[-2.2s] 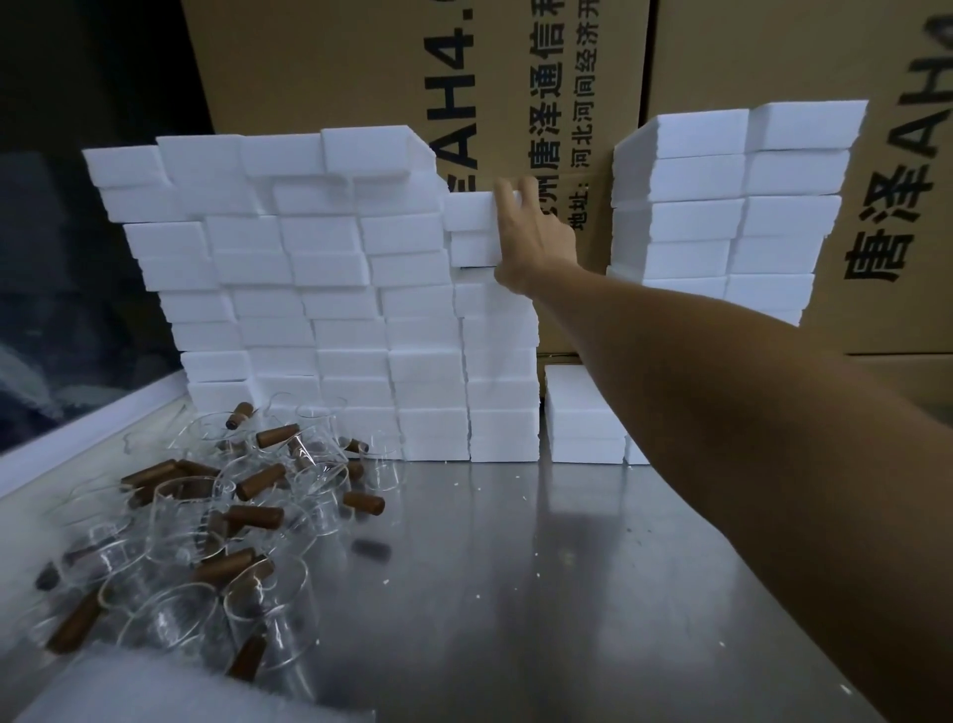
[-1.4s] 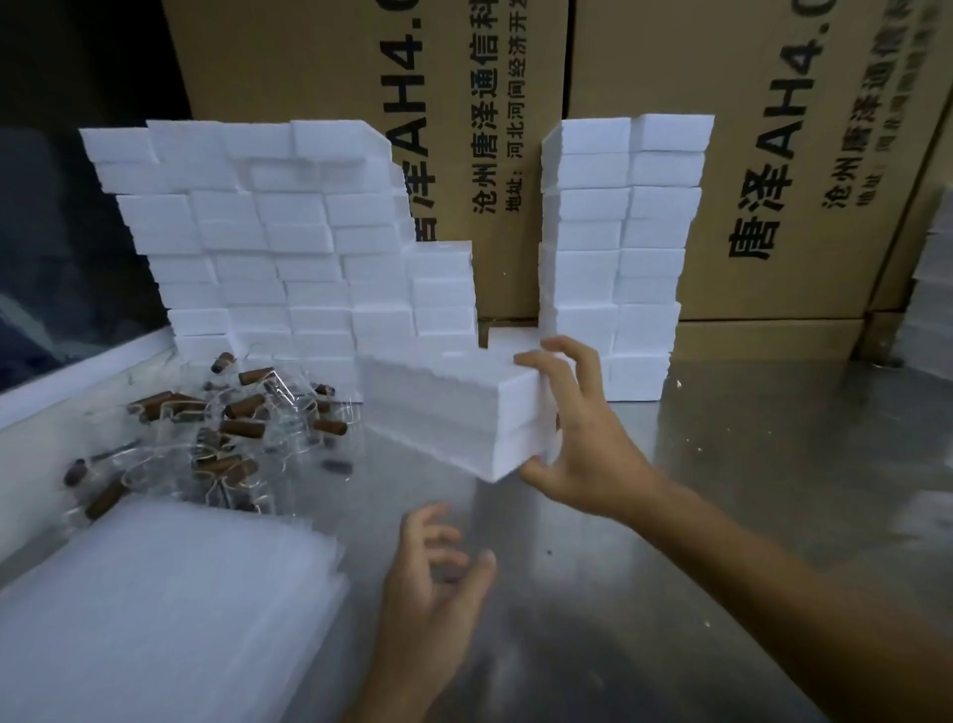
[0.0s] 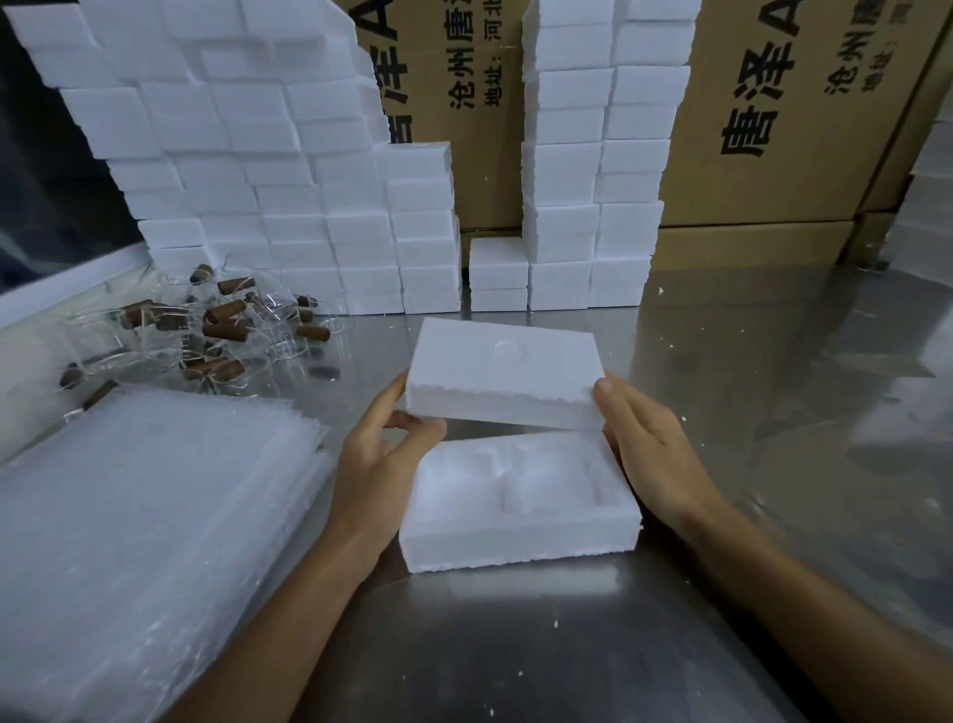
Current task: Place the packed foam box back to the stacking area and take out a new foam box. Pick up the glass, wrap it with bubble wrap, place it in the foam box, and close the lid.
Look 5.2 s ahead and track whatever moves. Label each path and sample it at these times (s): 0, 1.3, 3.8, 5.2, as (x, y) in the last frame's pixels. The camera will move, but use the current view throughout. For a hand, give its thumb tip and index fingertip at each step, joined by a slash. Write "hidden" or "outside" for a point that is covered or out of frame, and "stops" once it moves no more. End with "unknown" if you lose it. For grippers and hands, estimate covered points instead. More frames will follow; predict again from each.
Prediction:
white foam box lid: (505, 370) (464, 401) stops
glass cup with wooden handle: hidden hidden (332, 296) (507, 411)
left hand: (439, 420)/(426, 365) (401, 413)/(402, 404) (416, 409)/(426, 395) (452, 450)/(457, 340)
right hand: (598, 386)/(561, 383) (519, 407)/(527, 387) (366, 300)/(343, 284) (503, 450)/(518, 373)

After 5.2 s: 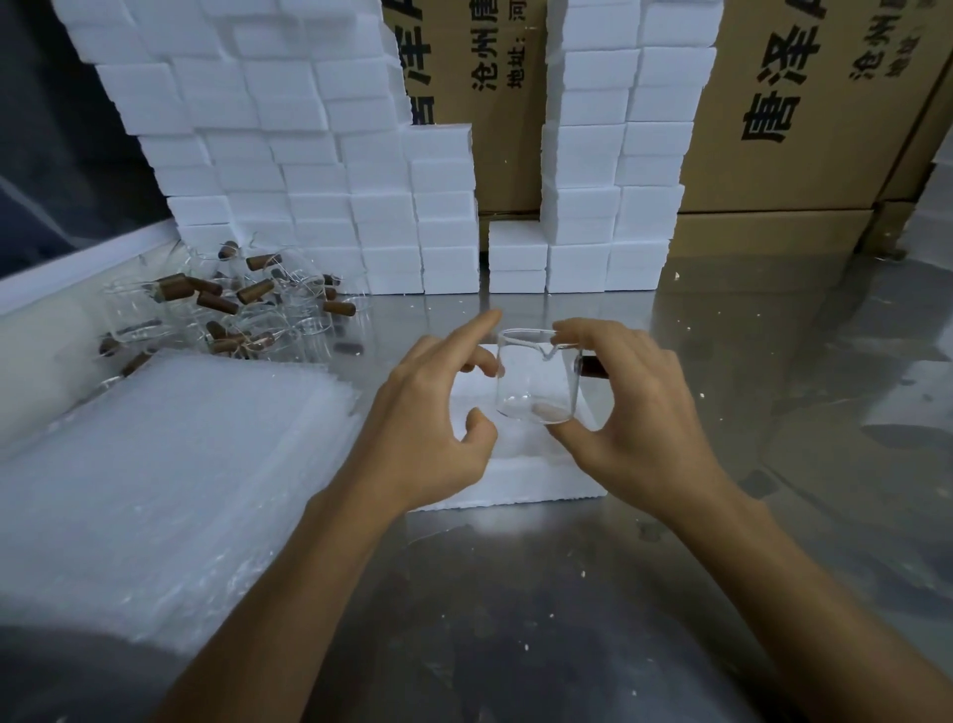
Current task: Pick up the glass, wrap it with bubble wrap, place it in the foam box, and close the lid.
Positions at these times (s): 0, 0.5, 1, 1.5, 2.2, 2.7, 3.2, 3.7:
glass cup with wooden handle: (541, 376) (544, 382) (553, 374) (564, 363) (576, 354) (598, 342) (602, 334) (569, 357)
bubble wrap pouch: (171, 477) (153, 477) (167, 473) (349, 311) (387, 348) (420, 367) (417, 364) (433, 358)
left hand: (488, 410)/(495, 306) (322, 373)/(288, 356) (277, 382)/(270, 343) (452, 376)/(470, 351) (446, 395)/(448, 367) (460, 345)/(466, 352) (484, 375)/(448, 336) (456, 396)/(503, 381)
right hand: (536, 413)/(552, 339) (544, 420)/(553, 346) (552, 413)/(565, 340) (558, 402)/(578, 328) (558, 401)/(606, 367) (620, 324)/(583, 359) (659, 288)/(570, 331) (617, 313)/(587, 378)

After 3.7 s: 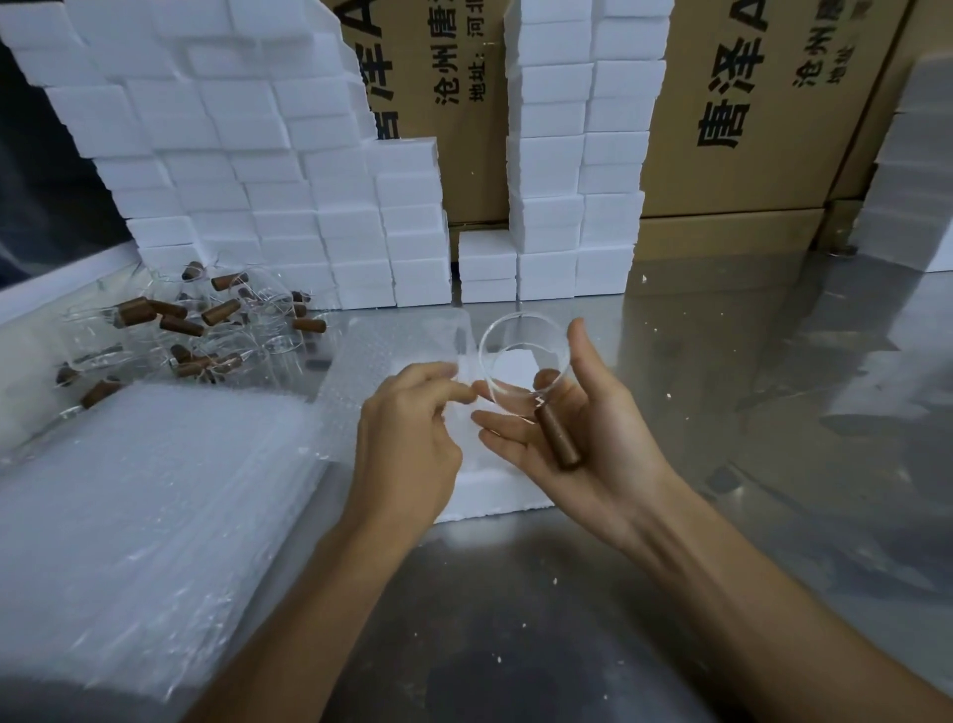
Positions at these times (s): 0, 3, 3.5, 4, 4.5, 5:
glass cup with wooden handle: (527, 367) (482, 404) (467, 408) (444, 396) (434, 380) (492, 396)
bubble wrap pouch: (399, 373) (538, 424) (533, 442) (503, 408) (475, 317) (534, 319)
left hand: (422, 410)/(468, 393) (478, 389)/(468, 367) (486, 401)/(442, 364) (458, 353)/(431, 346) (426, 345)/(432, 323) (495, 380)/(492, 364)

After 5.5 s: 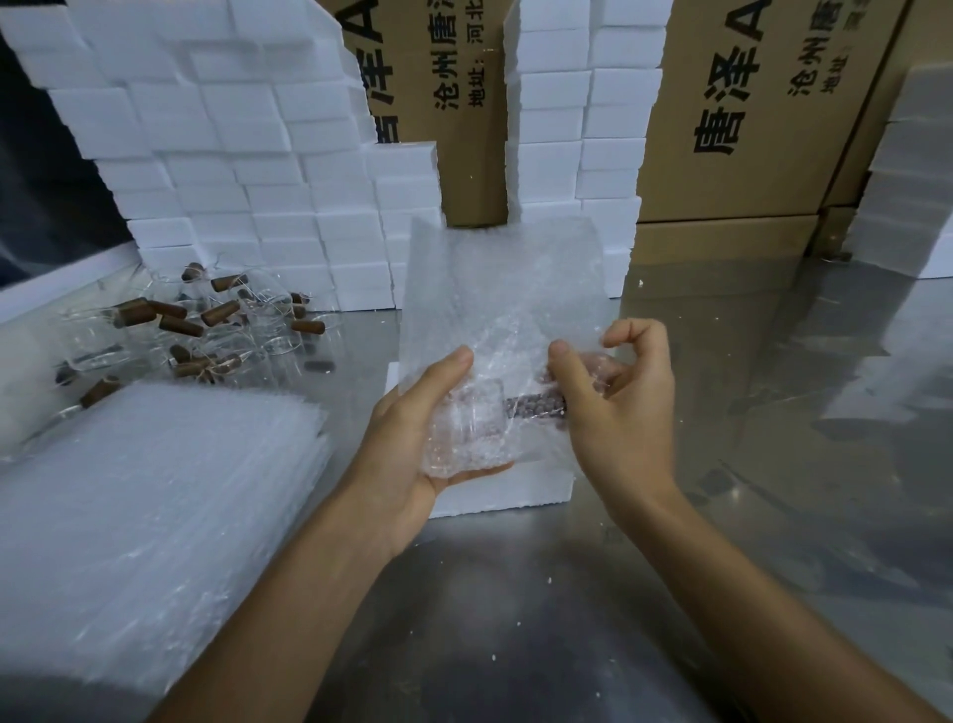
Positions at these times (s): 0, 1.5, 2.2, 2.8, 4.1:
glass cup with wooden handle: (479, 416) (500, 389) (520, 418) (491, 381) (488, 412)
bubble wrap pouch: (503, 343) (507, 413) (527, 425) (507, 381) (490, 389)
left hand: (479, 359)/(495, 360) (475, 403)/(473, 344) (506, 425)/(514, 441) (518, 370)/(494, 337) (521, 443)/(474, 437)
right hand: (560, 342)/(599, 343) (548, 343)/(560, 393) (550, 343)/(555, 379) (561, 319)/(523, 337) (510, 389)/(492, 385)

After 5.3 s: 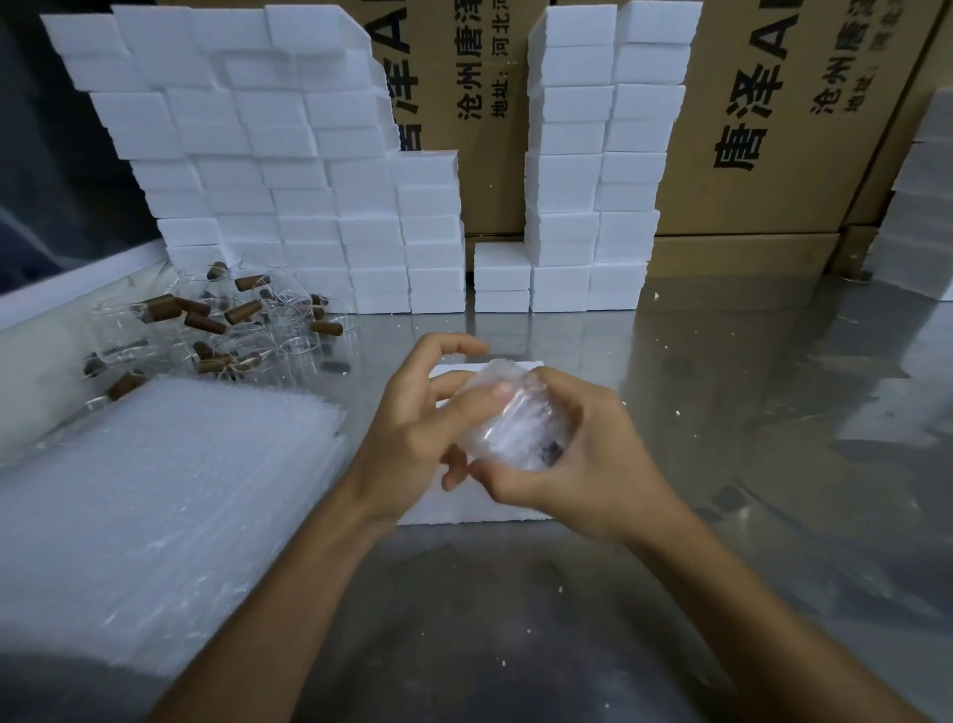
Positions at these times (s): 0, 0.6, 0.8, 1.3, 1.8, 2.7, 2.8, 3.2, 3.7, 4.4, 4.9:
glass cup with wooden handle: (509, 419) (533, 416) (534, 426) (522, 427) (520, 401) (503, 366) (503, 371) (511, 371) (485, 411) (463, 430) (476, 432)
bubble wrap pouch: (511, 417) (541, 419) (542, 429) (526, 430) (524, 401) (507, 371) (508, 372) (514, 371) (489, 411) (469, 430) (480, 432)
left hand: (501, 390)/(495, 357) (491, 385)/(524, 382) (515, 405)/(523, 395) (504, 433)/(524, 389) (514, 452)/(501, 360) (491, 414)/(467, 336) (490, 417)/(468, 341) (482, 405)/(462, 344) (456, 386)/(460, 377) (481, 452)/(458, 400) (503, 449)/(458, 391)
right hand: (478, 469)/(475, 398) (514, 430)/(497, 387) (523, 440)/(487, 399) (505, 459)/(486, 403) (526, 453)/(539, 369) (582, 353)/(562, 328) (581, 344)/(563, 342) (571, 361)/(566, 371) (542, 396)/(539, 384) (520, 421)/(523, 412) (542, 428)/(537, 415)

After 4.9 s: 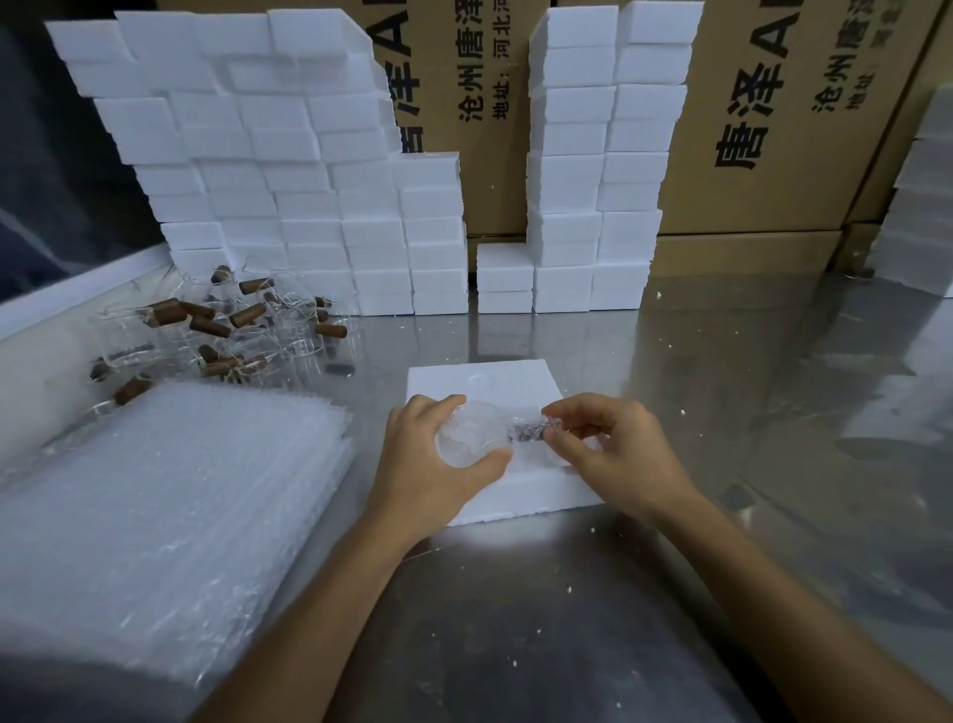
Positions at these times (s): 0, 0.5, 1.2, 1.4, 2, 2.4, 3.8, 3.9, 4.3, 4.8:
white foam box lid: (481, 385) (481, 385) (481, 385) (481, 385) (504, 379) (511, 411) (511, 416) (512, 416) (513, 421) (499, 415)
left hand: (510, 449)/(464, 392) (514, 447)/(465, 390) (476, 422)/(453, 387) (421, 384)/(398, 369) (387, 361)/(394, 371) (429, 396)/(420, 377) (457, 494)/(444, 390) (457, 494)/(444, 391) (454, 496)/(441, 394) (445, 471)/(436, 387)
right hand: (548, 428)/(543, 415) (550, 425)/(542, 410) (547, 413)/(555, 391) (568, 387)/(575, 364) (632, 355)/(612, 341) (596, 396)/(585, 390) (550, 421)/(559, 368) (553, 423)/(558, 372) (561, 481)/(559, 387) (560, 482)/(564, 391)

